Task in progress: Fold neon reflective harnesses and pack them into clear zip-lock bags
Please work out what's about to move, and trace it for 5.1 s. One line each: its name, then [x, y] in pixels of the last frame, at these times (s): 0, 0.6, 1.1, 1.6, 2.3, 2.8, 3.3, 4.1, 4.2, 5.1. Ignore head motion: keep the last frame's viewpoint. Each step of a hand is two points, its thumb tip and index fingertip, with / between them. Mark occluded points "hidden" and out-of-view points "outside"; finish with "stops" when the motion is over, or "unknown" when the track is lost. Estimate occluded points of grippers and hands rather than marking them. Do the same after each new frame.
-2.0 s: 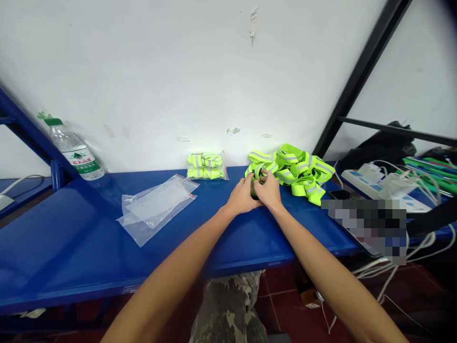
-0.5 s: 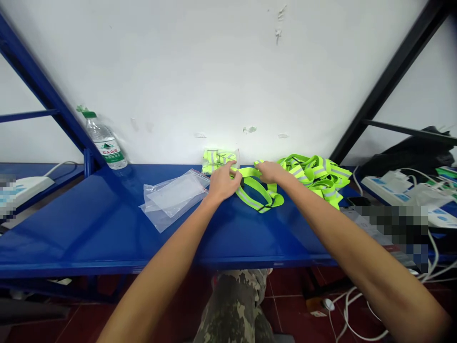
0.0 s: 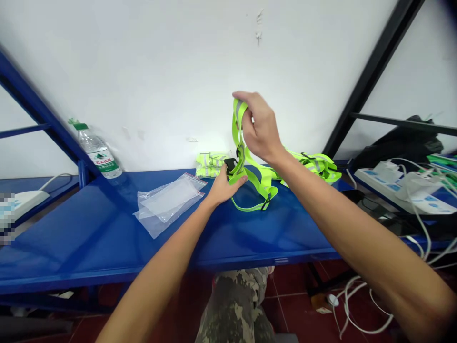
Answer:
neon yellow reflective harness with black buckle: [251, 171] [245, 179] [259, 180] [255, 193] [257, 191] [232, 169] [244, 169] [242, 181] [247, 175] [231, 176]
left hand: [244, 177]/[232, 162] [212, 172]/[209, 153] [238, 183]/[246, 170] [240, 185]/[242, 174] [248, 169]/[257, 156] [187, 118]/[191, 121] [226, 154]/[217, 137] [217, 182]/[214, 147] [210, 171]/[205, 141] [190, 128]/[188, 128]
right hand: [244, 107]/[229, 95] [279, 174]/[274, 162] [274, 152]/[268, 142] [237, 189]/[231, 175] [267, 171]/[266, 162] [281, 161]/[275, 156] [278, 124]/[285, 129] [277, 161]/[279, 158] [302, 156]/[307, 150] [273, 149]/[271, 154]

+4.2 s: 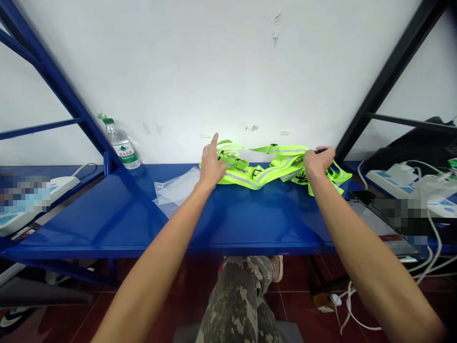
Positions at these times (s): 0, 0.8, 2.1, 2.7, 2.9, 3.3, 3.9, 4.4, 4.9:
neon yellow reflective harness with black buckle: [257, 170] [242, 171] [263, 178] [252, 172] [255, 169] [258, 176] [255, 178] [256, 184] [255, 184]
left hand: [223, 164]/[220, 137] [206, 124]/[203, 124] [246, 156]/[246, 156] [223, 131]/[217, 134] [228, 140]/[222, 136] [246, 149]/[244, 150] [245, 160]/[246, 154] [258, 170]/[257, 169] [247, 165]/[246, 168]
right hand: [313, 154]/[318, 148] [284, 146]/[282, 151] [284, 176]/[292, 180] [287, 165]/[291, 164] [297, 148]/[299, 147] [280, 158]/[283, 161] [262, 167]/[261, 170] [264, 166]/[265, 168] [269, 170]/[268, 167]

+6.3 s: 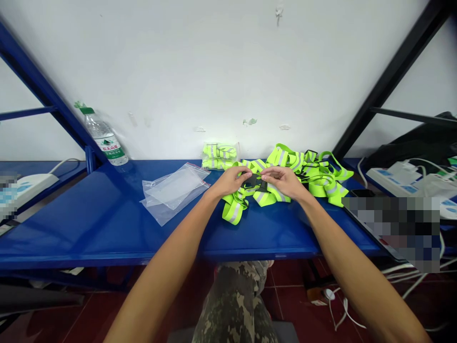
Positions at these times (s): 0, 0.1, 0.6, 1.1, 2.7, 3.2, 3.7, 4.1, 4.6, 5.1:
neon yellow reflective harness with black buckle: [253, 189] [253, 189] [254, 191] [257, 178] [257, 159] [260, 154] [276, 78] [258, 192] [258, 194] [257, 189]
left hand: [253, 174]/[254, 177] [254, 175]/[255, 178] [256, 184]/[259, 175] [247, 157]/[254, 151] [210, 135]/[207, 131] [207, 121]/[209, 124] [195, 13]/[202, 25] [224, 188]/[217, 190] [257, 214]/[262, 194] [263, 205]/[258, 186]
right hand: [260, 178]/[259, 176] [259, 179]/[258, 176] [259, 177]/[259, 174] [278, 176]/[287, 177] [324, 128]/[325, 135] unknown

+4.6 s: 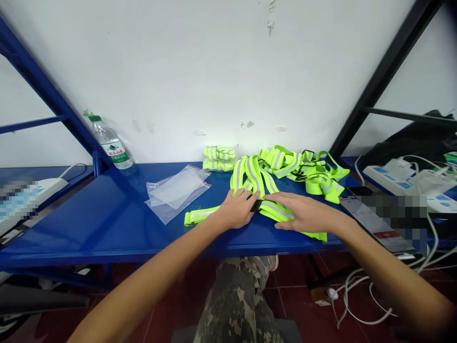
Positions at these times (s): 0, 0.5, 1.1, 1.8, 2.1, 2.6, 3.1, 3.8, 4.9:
neon yellow reflective harness with black buckle: [256, 192] [255, 188] [252, 185] [250, 185] [249, 183] [257, 180] [253, 182] stops
left hand: [255, 211]/[260, 193] [261, 203]/[256, 185] [252, 205]/[247, 187] [213, 210]/[226, 186] [212, 192]/[219, 174] [257, 181]/[263, 158] [262, 197]/[271, 174] [251, 173]/[250, 162] [248, 204]/[249, 189]
right hand: [277, 221]/[264, 197] [261, 212]/[259, 191] [253, 203]/[247, 192] [247, 212]/[243, 196] [246, 213]/[242, 196] [258, 195]/[257, 178] [257, 195]/[258, 188] [255, 199]/[254, 185] [258, 193]/[254, 190]

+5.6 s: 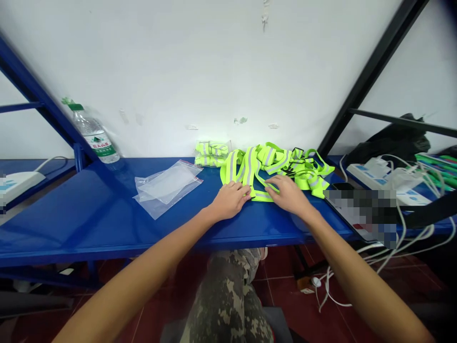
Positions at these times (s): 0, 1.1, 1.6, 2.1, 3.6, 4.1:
neon yellow reflective harness with black buckle: [247, 177] [238, 174] [238, 175] [238, 180] [242, 183] [242, 183]
left hand: [250, 196]/[248, 195] [240, 208]/[245, 201] [234, 200]/[236, 187] [240, 210]/[237, 194] [239, 188]/[236, 189] [247, 202]/[239, 193]
right hand: [266, 191]/[263, 186] [236, 188]/[231, 185] [238, 199]/[232, 188] [247, 209]/[242, 193] [248, 197]/[244, 191] [250, 202]/[244, 195]

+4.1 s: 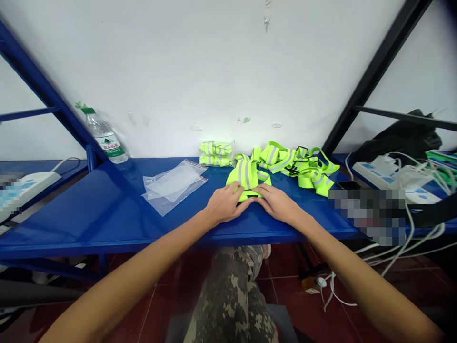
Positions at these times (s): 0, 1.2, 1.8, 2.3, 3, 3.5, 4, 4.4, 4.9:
left hand: [251, 200]/[243, 191] [253, 200]/[243, 192] [248, 190]/[244, 185] [241, 180]/[241, 179] [245, 178]/[240, 177] [235, 171]/[231, 169] [238, 169]/[232, 171] [232, 162]/[230, 170] [240, 172]/[238, 166]
right hand: [254, 199]/[248, 193] [252, 206]/[251, 189] [255, 196]/[255, 188] [252, 186]/[249, 184] [250, 179]/[249, 177] [242, 195]/[243, 174] [241, 184]/[240, 178] [242, 166]/[241, 166] [237, 183]/[237, 166]

